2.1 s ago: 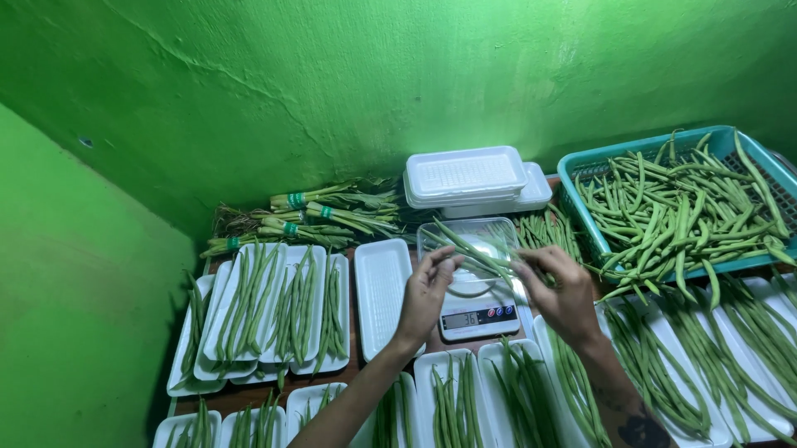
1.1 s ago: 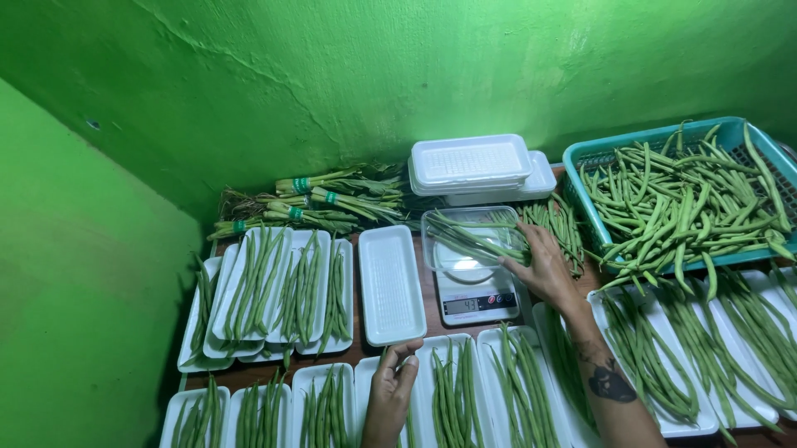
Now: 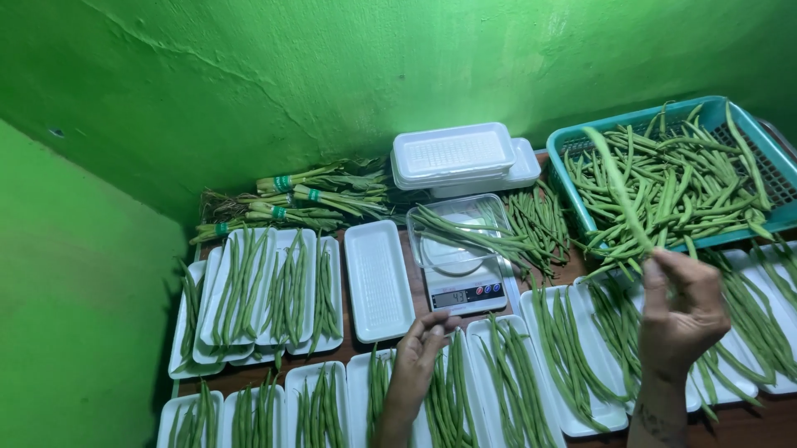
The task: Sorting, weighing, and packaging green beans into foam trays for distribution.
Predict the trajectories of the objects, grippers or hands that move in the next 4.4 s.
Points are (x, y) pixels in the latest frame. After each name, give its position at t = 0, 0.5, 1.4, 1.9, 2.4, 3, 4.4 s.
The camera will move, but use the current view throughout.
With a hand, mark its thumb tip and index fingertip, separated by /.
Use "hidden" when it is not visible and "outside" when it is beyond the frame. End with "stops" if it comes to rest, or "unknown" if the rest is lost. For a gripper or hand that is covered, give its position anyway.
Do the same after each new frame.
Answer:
bunch of green beans: (476, 238) (476, 238) (476, 238) (476, 238) (476, 238) (476, 238) (464, 216)
white foam tray: (379, 280) (379, 280) (379, 280) (379, 280) (379, 280) (379, 280) (355, 282)
long green bean: (621, 194) (461, 306) (461, 223) hidden hidden hidden hidden
left hand: (440, 331)/(451, 314) (454, 295)/(455, 286) (383, 316)/(380, 299) (370, 322)/(367, 305) (355, 332)/(353, 317) (358, 335)/(360, 320) (338, 319)/(335, 307)
right hand: (653, 261)/(661, 254) (528, 353)/(521, 340) (491, 264)/(487, 238) (584, 325)/(578, 309) (587, 294)/(607, 282) (625, 239)/(635, 233) (491, 238)/(480, 217)

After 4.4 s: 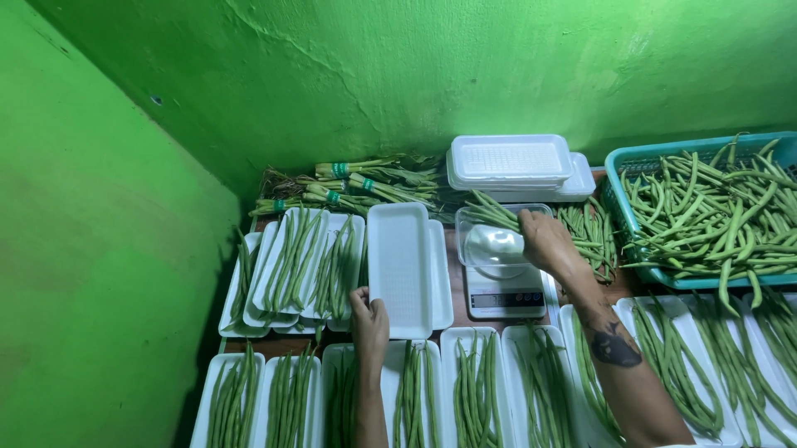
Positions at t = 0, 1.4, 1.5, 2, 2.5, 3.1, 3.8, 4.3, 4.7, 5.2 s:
bunch of green beans: (511, 221) (489, 301) (485, 300) (487, 308) (490, 314) (497, 319) (483, 326) (491, 336) (489, 323) (480, 308)
white foam tray: (400, 270) (493, 317) (489, 318) (490, 324) (492, 326) (497, 327) (488, 329) (497, 336) (488, 328) (481, 319)
left hand: (376, 304)/(373, 293) (478, 325)/(479, 306) (481, 327)/(475, 301) (492, 328)/(486, 302) (486, 329)/(494, 314) (487, 325)/(491, 312) (487, 325)/(484, 305) (490, 332)/(491, 314) (478, 322)/(477, 300) (471, 323)/(469, 302)
right hand: (532, 247)/(524, 225) (488, 320)/(497, 305) (492, 323)/(503, 302) (497, 328)/(503, 310) (495, 331)/(507, 309) (504, 332)/(518, 304) (516, 319)/(523, 300) (521, 313)/(528, 290) (515, 327)/(515, 303) (490, 351)/(492, 326)

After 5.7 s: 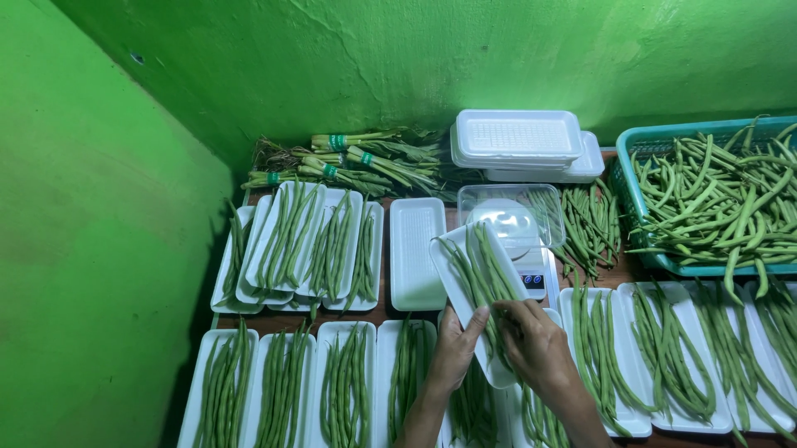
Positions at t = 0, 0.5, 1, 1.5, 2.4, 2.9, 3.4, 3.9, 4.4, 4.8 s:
bunch of green beans: (487, 295) (490, 296) (488, 293) (484, 294) (463, 298) (395, 257) (353, 235) (337, 240) stops
white foam tray: (486, 305) (488, 306) (485, 303) (483, 302) (462, 298) (395, 257) (353, 235) (339, 241) stops
left hand: (485, 307)/(475, 281) (488, 311)/(481, 289) (481, 306)/(476, 286) (478, 305)/(469, 284) (452, 296)/(421, 278) (320, 233)/(262, 220) (315, 243)/(261, 218) (321, 243)/(265, 222) (459, 282)/(418, 230) (491, 299)/(459, 249)
right hand: (505, 330)/(499, 301) (499, 329)/(501, 304) (499, 330)/(505, 312) (496, 347)/(492, 322) (501, 339)/(503, 309) (426, 298)/(423, 281) (370, 273)/(379, 256) (375, 277)/(376, 259) (526, 288)/(524, 272) (665, 282)/(667, 266)

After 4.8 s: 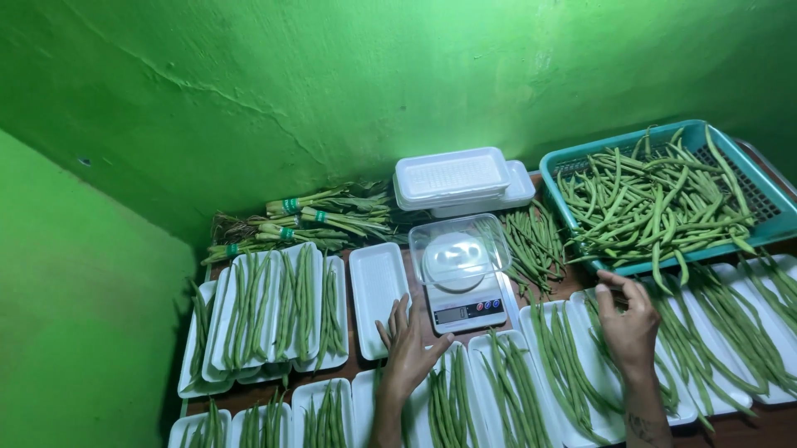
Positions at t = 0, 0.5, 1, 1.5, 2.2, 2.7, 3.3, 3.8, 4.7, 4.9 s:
slender green bean: hidden (612, 238) (505, 321) (503, 312) (469, 239) (469, 239) (469, 239) (469, 239) hidden hidden
curved green bean: hidden hidden hidden hidden hidden hidden (634, 264) (525, 336) (482, 242) (471, 244)
left hand: (453, 334)/(416, 290) (442, 338)/(413, 300) (508, 335)/(507, 306) (456, 329)/(463, 324) (407, 322)/(398, 301) (421, 324)/(419, 305) (429, 322)/(426, 305) (463, 320)/(478, 313) (429, 325)/(434, 311) (413, 327)/(419, 314)
right hand: (604, 289)/(602, 274) (634, 226)/(637, 223) (520, 315)/(511, 306) (560, 307)/(555, 302) (542, 256)/(547, 240) (584, 268)/(592, 251) (672, 235)/(679, 228) (550, 283)/(544, 271) (528, 259)/(533, 243) (550, 279)/(546, 269)

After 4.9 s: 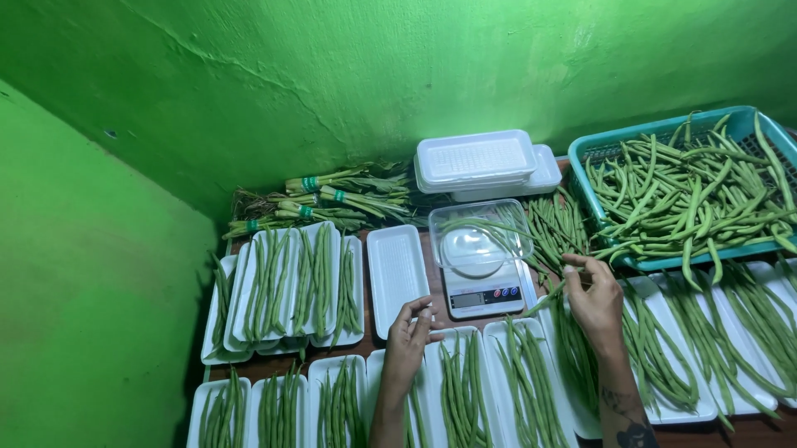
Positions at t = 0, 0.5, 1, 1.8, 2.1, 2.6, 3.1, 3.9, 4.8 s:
long green bean: (548, 297) (561, 289) (498, 321) (550, 302) (528, 277) (518, 241) hidden hidden hidden
thin green bean: hidden hidden hidden hidden hidden hidden hidden (481, 284) (490, 315)
left hand: (427, 311)/(433, 298) (453, 316)/(457, 303) (501, 298)/(504, 284) (487, 335)/(496, 328) (482, 326)/(484, 312) (425, 315)/(429, 304) (432, 319)/(436, 308) (486, 315)/(480, 288) (491, 310)/(503, 302)
right hand: (570, 269)/(565, 258) (570, 285)/(561, 271) (496, 340)/(507, 326) (605, 274)/(593, 277) (524, 285)/(522, 259) (552, 262)/(551, 247) (647, 196)/(667, 172) (518, 309)/(510, 298) (491, 311)/(475, 297)

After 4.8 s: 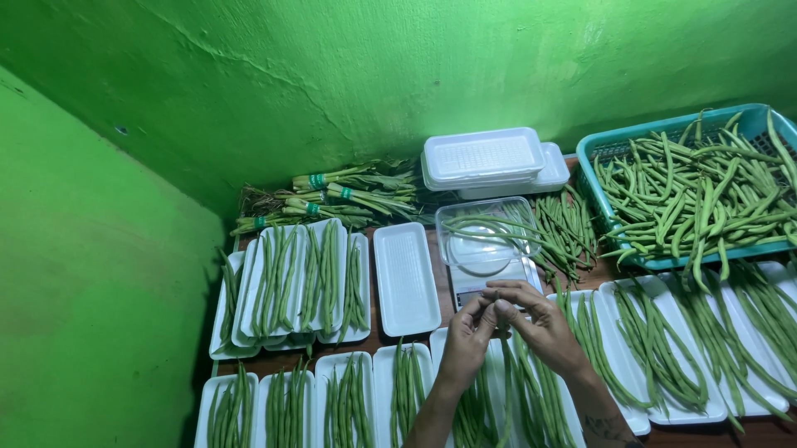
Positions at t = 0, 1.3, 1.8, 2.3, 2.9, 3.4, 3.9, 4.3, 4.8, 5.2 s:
long green bean: hidden hidden hidden (583, 270) (547, 292) (522, 210) hidden hidden hidden hidden
straight green bean: hidden hidden hidden hidden hidden hidden (695, 256) (492, 296) (507, 334) (571, 244)
left hand: (499, 306)/(511, 298) (427, 309)/(434, 296) (432, 311)/(441, 300) (464, 308)/(473, 294) (495, 325)/(503, 332) (439, 313)/(449, 304) (442, 315)/(452, 306) (470, 294)/(478, 272) (500, 322)/(517, 358) (475, 337)/(486, 350)
right hand: (499, 307)/(483, 293) (630, 243)/(634, 216) (646, 228)/(645, 218) (630, 247)/(625, 239) (578, 281)/(582, 271) (632, 243)/(642, 227) (729, 227)/(734, 220) (557, 317)/(549, 302) (511, 328)/(504, 328) (640, 246)/(643, 241)

